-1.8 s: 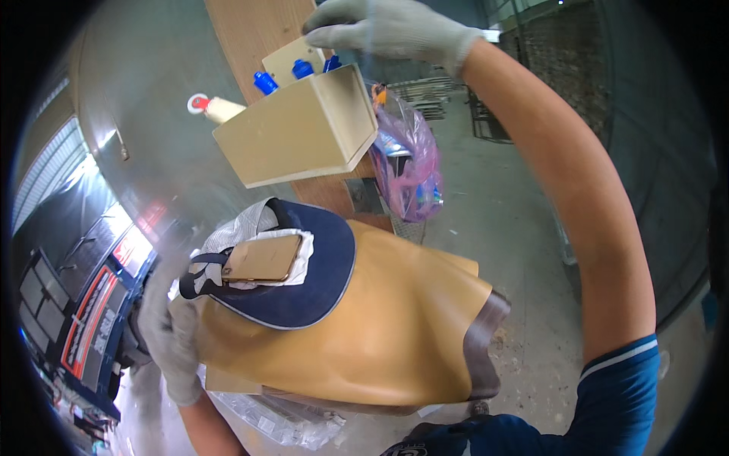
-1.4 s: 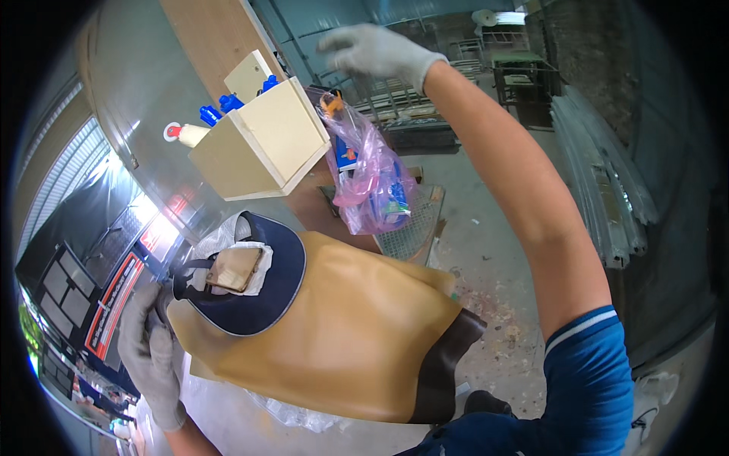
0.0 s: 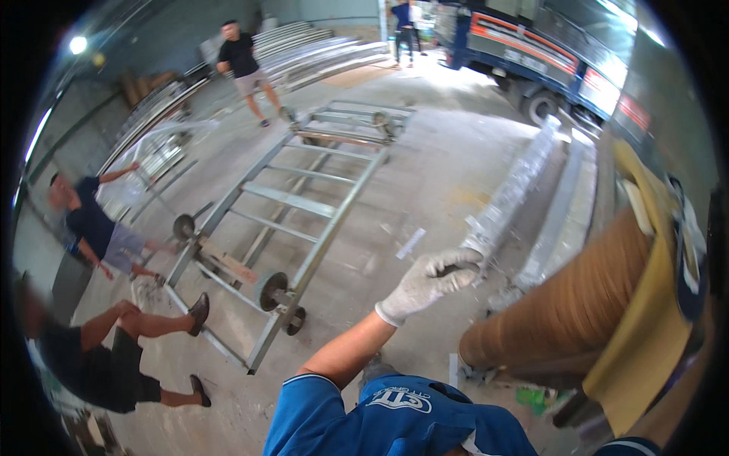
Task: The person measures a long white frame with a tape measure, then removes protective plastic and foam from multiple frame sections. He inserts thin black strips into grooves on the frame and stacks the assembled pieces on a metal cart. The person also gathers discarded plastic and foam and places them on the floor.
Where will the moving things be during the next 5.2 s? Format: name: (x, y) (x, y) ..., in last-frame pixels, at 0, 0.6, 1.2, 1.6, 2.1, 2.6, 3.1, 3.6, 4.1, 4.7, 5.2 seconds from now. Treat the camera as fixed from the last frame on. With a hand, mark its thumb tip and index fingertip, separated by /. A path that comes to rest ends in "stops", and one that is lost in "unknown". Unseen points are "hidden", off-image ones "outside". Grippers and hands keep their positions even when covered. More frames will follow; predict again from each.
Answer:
black and orange tape measure: hidden (429, 209) (437, 144) (436, 117) (453, 92) (445, 74) (435, 65) (404, 51) (380, 39) (346, 40) (326, 43)
left hand: (472, 277)/(479, 258) (433, 228)/(422, 196) (438, 132)/(440, 138) (440, 106)/(441, 112) (457, 88)/(455, 92) (443, 71)/(444, 75) (433, 60)/(434, 63) (385, 50)/(385, 51) (311, 61)/(312, 61) (298, 83)/(299, 83) (293, 62)/(294, 63)
right hand: (681, 180)/(658, 103) (445, 189)/(430, 195) (446, 142)/(449, 134) (444, 115)/(447, 117) (453, 87)/(455, 84) (446, 65)/(443, 70) (432, 58)/(430, 65) (404, 54)/(401, 59) (389, 49)/(388, 52) (352, 44)/(352, 46) (329, 45)/(330, 48)

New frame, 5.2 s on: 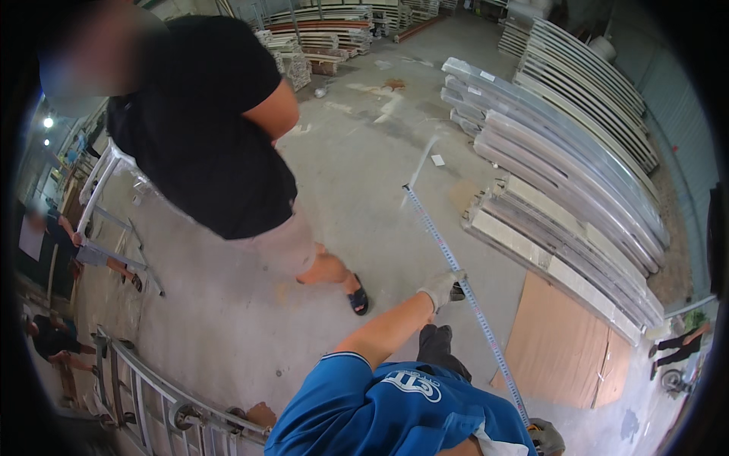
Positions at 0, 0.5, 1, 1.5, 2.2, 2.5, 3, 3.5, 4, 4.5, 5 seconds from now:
black and orange tape measure: (534, 433) (516, 213) (412, 93) (308, 63) (210, 73) (182, 68) (139, 80) (116, 106) (110, 125) stops
left hand: (463, 272)/(464, 276) (402, 146)/(405, 152) (258, 91)/(262, 93) (228, 79)/(232, 81) (194, 84)/(196, 86) (167, 86)/(172, 87) (134, 100)/(140, 98) (117, 122)/(121, 117) (119, 129)/(117, 131) (122, 133)/(122, 134) (122, 136)/(122, 134)
right hand: (527, 437)/(525, 430) (512, 228)/(508, 226) (432, 128)/(432, 130) (321, 81)/(320, 84) (213, 78)/(209, 80) (188, 71)/(184, 74) (144, 81)/(139, 85) (118, 108)/(113, 114) (114, 126)/(112, 133) stops

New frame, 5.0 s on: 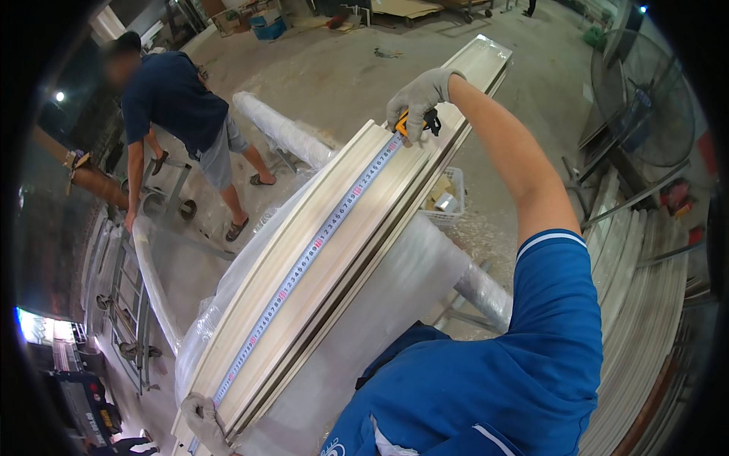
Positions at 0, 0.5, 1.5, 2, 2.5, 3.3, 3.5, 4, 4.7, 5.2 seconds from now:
black and orange tape measure: (408, 123) (408, 123) (237, 368) (330, 219) (475, 194) (471, 172) (474, 164) (422, 78) (340, 91) (326, 100)
short cream and brown frame section: (293, 279) (293, 279) (293, 279) (293, 279) (325, 293) (305, 296) (298, 307) (230, 257) (231, 241) (235, 236)
left hand: (207, 399)/(203, 405) (205, 401)/(201, 407) (195, 411)/(184, 408) (190, 446)/(187, 444) (194, 450)/(198, 447) outside/(175, 447) (167, 452)/(168, 441) (131, 430)/(126, 414) (138, 338)/(155, 352) (150, 325)/(139, 335)
right hand: (411, 145)/(396, 130) (416, 143)/(394, 131) (273, 354)/(228, 325) (328, 212)/(304, 162) (443, 170)/(456, 145) (447, 147)/(451, 139) (450, 136)/(446, 136) (421, 36)/(399, 58) (314, 72)/(322, 80) (298, 88)/(303, 90)

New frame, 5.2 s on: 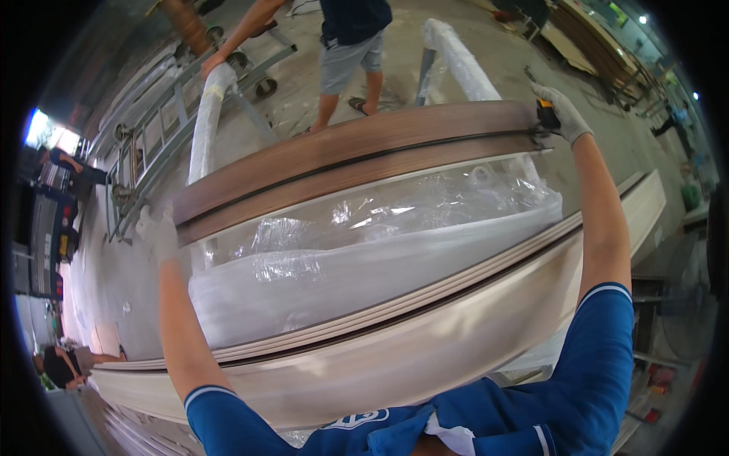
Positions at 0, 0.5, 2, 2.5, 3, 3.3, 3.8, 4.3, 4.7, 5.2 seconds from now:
black and orange tape measure: (548, 114) (631, 175) outside outside outside outside outside outside hidden hidden
short cream and brown frame section: (359, 162) (335, 133) stops
left hand: (171, 199)/(148, 202) (379, 317)/(391, 267) outside outside outside outside outside outside outside (205, 365)/(180, 348)
right hand: (536, 82)/(530, 82) (700, 214)/(673, 189) outside (419, 455)/outside outside outside outside outside (470, 417)/(475, 410) (388, 327)/(380, 304)

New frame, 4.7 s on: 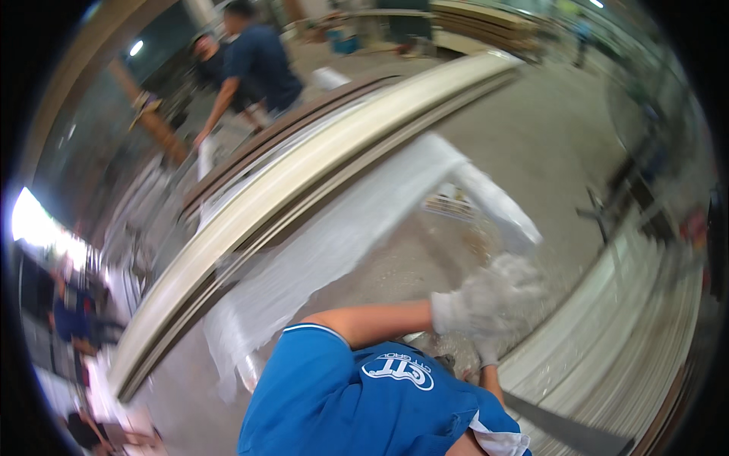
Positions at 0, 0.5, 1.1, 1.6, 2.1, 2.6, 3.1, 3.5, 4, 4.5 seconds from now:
long cream and brown frame section: (290, 177) (290, 177) (218, 267) (224, 262) (226, 246) (234, 223) (254, 178) (232, 189) (205, 135) (232, 133)
left hand: (516, 331)/(545, 290) (200, 260)/(186, 250) (213, 292)/(212, 290) (210, 282)/(210, 280) (217, 289)/(210, 285) (216, 294)/(204, 278) (213, 311)/(204, 292) (199, 288)/(195, 275) (161, 209)/(154, 192) (193, 189)/(194, 175)
right hand: (474, 323)/(478, 316) (294, 167)/(283, 151) (309, 198)/(296, 189) (336, 189)/(314, 182) (316, 201)/(300, 187) (307, 207)/(290, 195) (295, 201)/(291, 197) (313, 183)/(302, 178) (293, 99)/(271, 90) (300, 99)/(288, 97)

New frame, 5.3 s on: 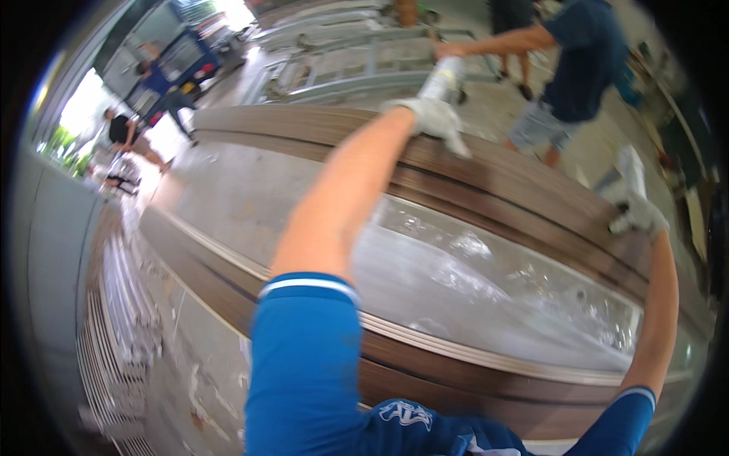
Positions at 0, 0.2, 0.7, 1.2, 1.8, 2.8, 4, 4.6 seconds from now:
long cream and brown frame section: (507, 194) (499, 177) (510, 181) (510, 181) (509, 191) (574, 211) (455, 131) (455, 131)
left hand: (459, 163)/(454, 139) (476, 158)/(454, 136) (491, 155)/(457, 146) (496, 157)/(465, 148) (485, 167)/(466, 156) (442, 139)/(429, 123) (341, 310)/(322, 276) (254, 436)/(252, 432)
right hand: (614, 237)/(607, 204) (609, 226)/(603, 204) (602, 204)/(605, 204) (606, 205)/(611, 202) (561, 205)/(575, 194) (608, 220)/(621, 208) (494, 177)/(503, 148) (273, 279)/(276, 242)

